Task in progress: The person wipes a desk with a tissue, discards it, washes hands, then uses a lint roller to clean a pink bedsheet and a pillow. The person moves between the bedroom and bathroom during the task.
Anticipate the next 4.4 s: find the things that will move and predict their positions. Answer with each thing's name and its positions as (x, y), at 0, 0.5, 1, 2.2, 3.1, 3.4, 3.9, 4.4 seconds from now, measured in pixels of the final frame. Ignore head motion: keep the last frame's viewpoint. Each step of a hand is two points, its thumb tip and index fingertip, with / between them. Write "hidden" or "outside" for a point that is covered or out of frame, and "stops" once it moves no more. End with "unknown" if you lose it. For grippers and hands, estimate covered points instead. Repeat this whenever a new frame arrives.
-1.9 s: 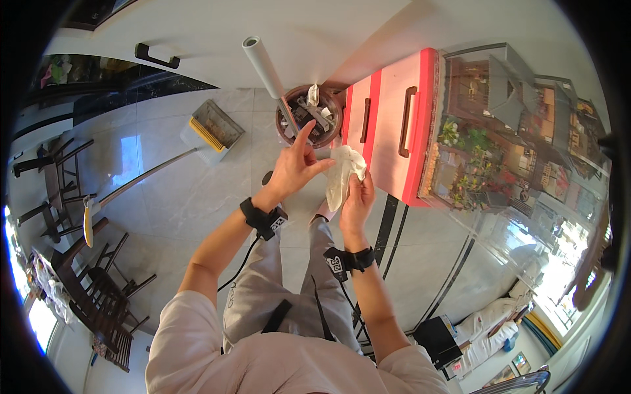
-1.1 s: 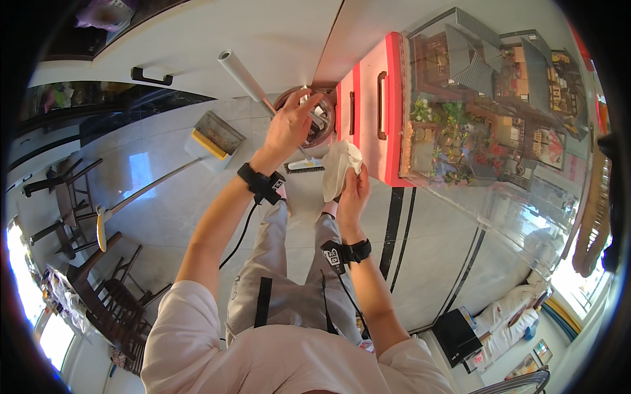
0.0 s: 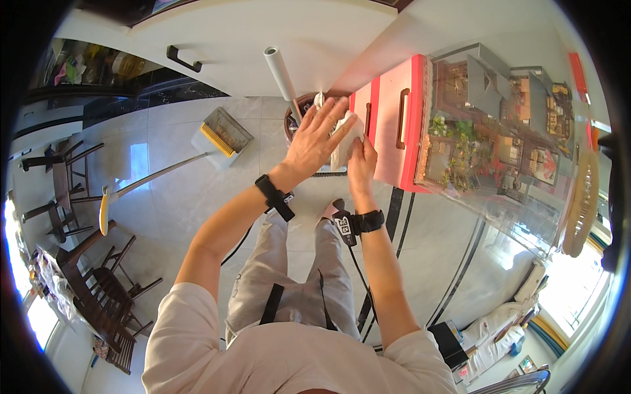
white tissue: (346, 141) (360, 138) (366, 138) (517, 265) (566, 163) (571, 124) (566, 55) hidden
left hand: (330, 137)/(342, 115) (321, 141)/(336, 120) (316, 154)/(333, 134) (525, 256)/(522, 255) (570, 150)/(569, 150) (573, 109)/(571, 111) (561, 39)/(563, 42) unknown
right hand: (360, 138)/(353, 138) (371, 145)/(367, 136) (380, 151)/(372, 140) (513, 275)/(505, 276) (563, 172)/(566, 171) (574, 132)/(568, 126) (572, 60)/(569, 57) unknown

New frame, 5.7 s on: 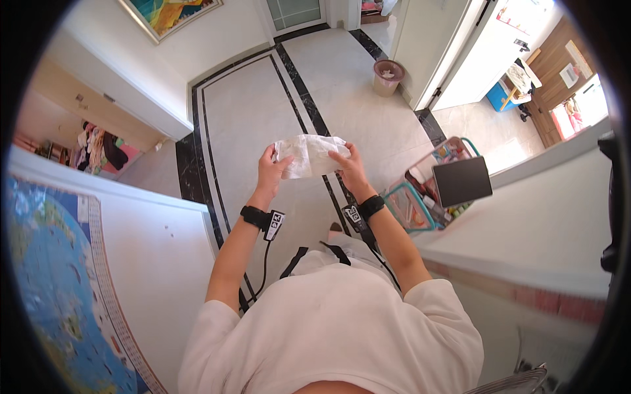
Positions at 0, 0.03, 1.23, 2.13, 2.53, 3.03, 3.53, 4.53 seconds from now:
white tissue: (311, 156) (309, 149) (314, 16) outside outside outside outside outside
frosted glass door: (294, 13) (294, 13) (294, 13) (294, 13) outside outside outside outside
left hand: (289, 162)/(283, 152) (289, 152)/(282, 140) (310, 16)/(313, 12) outside outside outside outside outside
right hand: (335, 153)/(339, 150) (332, 145)/(338, 138) outside outside outside outside outside outside

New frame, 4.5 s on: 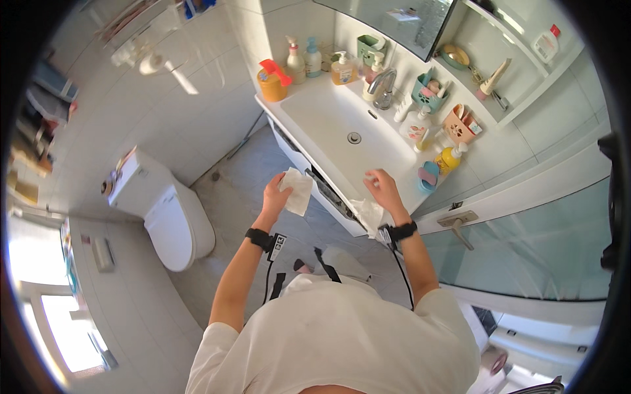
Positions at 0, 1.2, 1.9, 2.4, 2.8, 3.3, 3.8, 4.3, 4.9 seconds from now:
white tissue: (297, 190) (356, 134) stops
left hand: (290, 189)/(286, 174) (359, 129)/(363, 127) (360, 130)/(361, 133) (364, 129)/(366, 135) (366, 124)/(368, 131) (366, 120)/(367, 127) (366, 119)/(365, 128) (367, 118)/(363, 126) (366, 124)/(361, 128)
right hand: (366, 181)/(369, 174) (366, 126)/(366, 129) (372, 127)/(366, 133) (363, 120)/(361, 128) (363, 122)/(361, 130) (372, 127)/(366, 136) (360, 121)/(359, 131) (373, 125)/(368, 134) (367, 119)/(369, 125)

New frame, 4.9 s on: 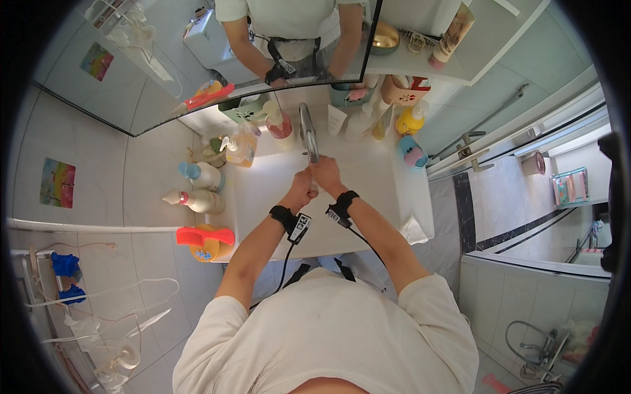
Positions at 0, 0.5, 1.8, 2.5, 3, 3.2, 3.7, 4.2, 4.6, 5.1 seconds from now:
white tissue: (314, 184) hidden hidden (309, 175) (327, 177) (317, 169) (323, 166) (329, 163) (333, 161) (327, 168)
left hand: (311, 167)/(313, 175) (312, 162)/(316, 170) (310, 174)/(311, 173) (281, 164)/(289, 169) (303, 159)/(312, 162) (306, 159)/(311, 159) (306, 159)/(322, 162) (312, 159)/(322, 161) (325, 149)/(328, 149) (326, 155)/(326, 159)
right hand: (309, 164)/(315, 164) (307, 167)/(313, 171) (299, 176)/(301, 176) (333, 155)/(332, 167) (342, 163)/(335, 173) (323, 158)/(311, 169) (308, 160)/(307, 160) (310, 167)/(312, 167) (338, 149)/(334, 148) (325, 137)/(318, 142)

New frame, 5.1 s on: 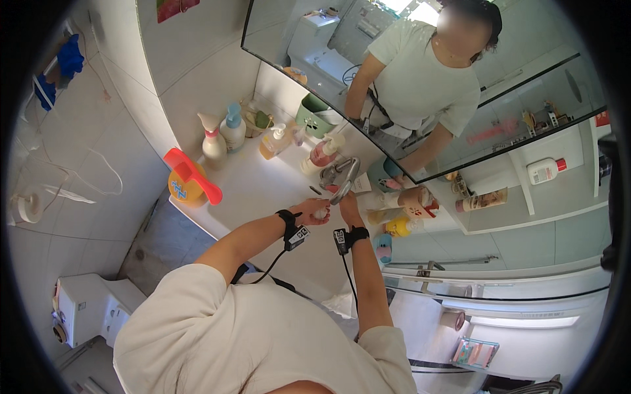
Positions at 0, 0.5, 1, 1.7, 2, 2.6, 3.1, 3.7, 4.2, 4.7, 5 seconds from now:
white tissue: (321, 212) hidden hidden hidden hidden (364, 297) (425, 325) (473, 351) (480, 345) (492, 357) (491, 358)
left hand: (329, 203)/(326, 205) (304, 199)/(316, 217) (305, 219)/(301, 222) (294, 219)/(292, 224) (285, 229)/(286, 220) (372, 290)/(371, 292) (427, 325)/(427, 325) (477, 343)/(476, 344) (485, 341)/(485, 342) (496, 347)/(496, 349) (496, 348)/(496, 349)
right hand: (338, 190)/(329, 188) (305, 214)/(305, 211) (308, 216)/(301, 222) (298, 227)/(296, 230) (291, 249)/(295, 235) (358, 319)/(364, 315) (426, 329)/(426, 326) (469, 358)/(470, 356) (478, 348)/(478, 347) (490, 367)/(490, 367) (490, 367)/(491, 366)

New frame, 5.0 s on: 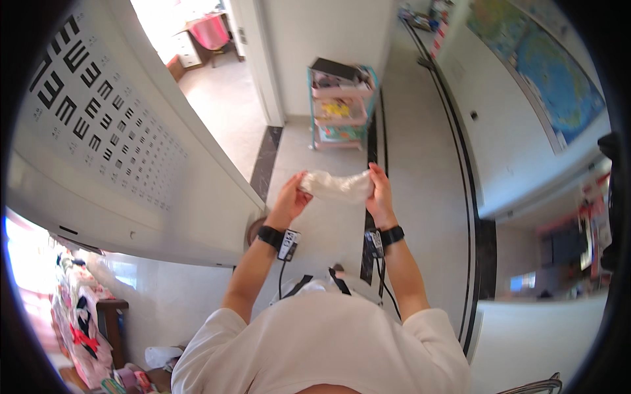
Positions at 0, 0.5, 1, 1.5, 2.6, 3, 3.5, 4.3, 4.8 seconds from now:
white tissue: (337, 185) (295, 143) (254, 92) (216, 86) (174, 64) (168, 56) (167, 49) (174, 39) (179, 30)
left hand: (298, 177)/(301, 174) (282, 132)/(295, 131) (244, 98)/(250, 97) (224, 98)/(224, 97) (170, 62)/(170, 64) (165, 54)/(167, 55) (164, 47)/(167, 47) (168, 41)/(168, 41) (174, 32)/(174, 29)
right hand: (371, 173)/(369, 167) (288, 135)/(286, 137) (246, 97)/(248, 103) (209, 88)/(207, 91) (179, 62)/(179, 65) (171, 52)/(171, 56) (172, 46)/(171, 47) (180, 36)/(179, 36) (184, 27)/(186, 26)

